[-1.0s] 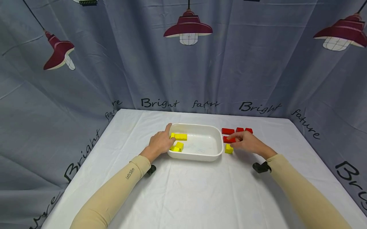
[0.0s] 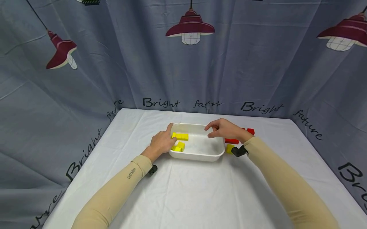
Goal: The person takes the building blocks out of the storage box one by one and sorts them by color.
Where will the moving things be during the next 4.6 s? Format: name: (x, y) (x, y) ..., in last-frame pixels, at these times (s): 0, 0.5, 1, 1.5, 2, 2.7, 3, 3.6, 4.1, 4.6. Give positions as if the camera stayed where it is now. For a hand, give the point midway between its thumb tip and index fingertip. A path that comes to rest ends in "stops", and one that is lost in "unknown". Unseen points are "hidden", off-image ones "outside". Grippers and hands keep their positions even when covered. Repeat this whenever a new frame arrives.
short yellow rectangular block: (182, 136) (182, 136) (182, 136) (182, 136) (183, 137) (184, 137) (187, 135) (197, 131) (211, 132) (225, 135)
right hand: (211, 134) (201, 133) (194, 135) (191, 137) (191, 139) (193, 139) (197, 137) (207, 133) (221, 134) (235, 138)

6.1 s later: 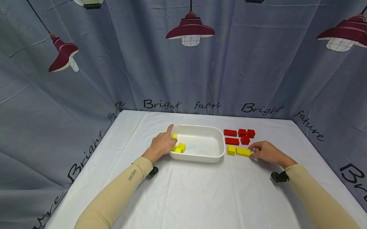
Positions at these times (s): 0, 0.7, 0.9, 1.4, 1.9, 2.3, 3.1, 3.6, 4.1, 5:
right hand: (253, 153) (253, 152) (252, 150) (242, 145) (227, 140) (216, 136) (200, 139) (194, 141) (190, 145) (187, 146)

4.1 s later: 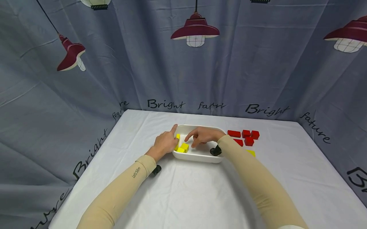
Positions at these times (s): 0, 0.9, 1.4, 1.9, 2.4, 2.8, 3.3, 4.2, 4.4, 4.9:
yellow cube: (185, 147) (185, 147) (185, 147) (188, 144) (196, 140) (206, 139) (223, 139) (250, 144) (252, 146) (260, 151)
right hand: (194, 145) (190, 147) (191, 147) (194, 144) (203, 140) (212, 138) (230, 139) (256, 145) (259, 145) (266, 150)

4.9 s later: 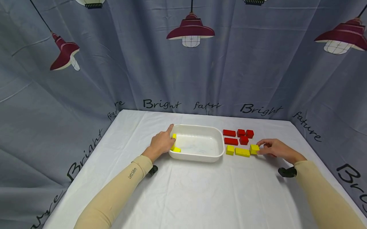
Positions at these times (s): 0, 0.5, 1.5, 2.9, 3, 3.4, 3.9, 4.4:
right hand: (260, 149) (260, 151) (249, 144) (205, 138) (203, 138) (195, 137) (187, 136) (182, 138)

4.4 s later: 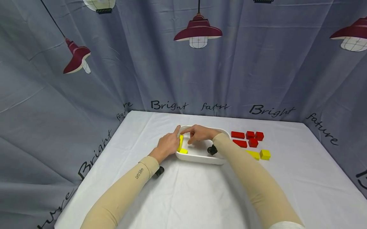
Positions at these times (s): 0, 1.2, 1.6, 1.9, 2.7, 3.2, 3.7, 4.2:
long yellow rectangular block: (181, 142) (184, 145) (185, 146) (186, 146) (198, 139) (215, 136) (233, 141) (249, 150)
right hand: (189, 139) (193, 143) (195, 144) (197, 144) (211, 137) (230, 136) (250, 143) (263, 152)

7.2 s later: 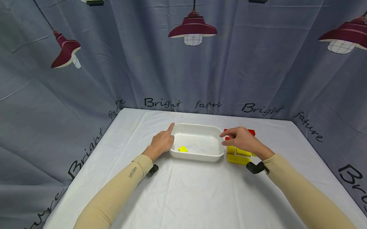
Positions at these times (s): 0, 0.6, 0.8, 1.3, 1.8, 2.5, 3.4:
yellow cube: (183, 149) (183, 149) (183, 149) (183, 149) (183, 149) (183, 150) (192, 146)
right hand: (226, 142) (206, 138) (202, 138) (195, 140) (191, 146) (189, 150) (199, 146)

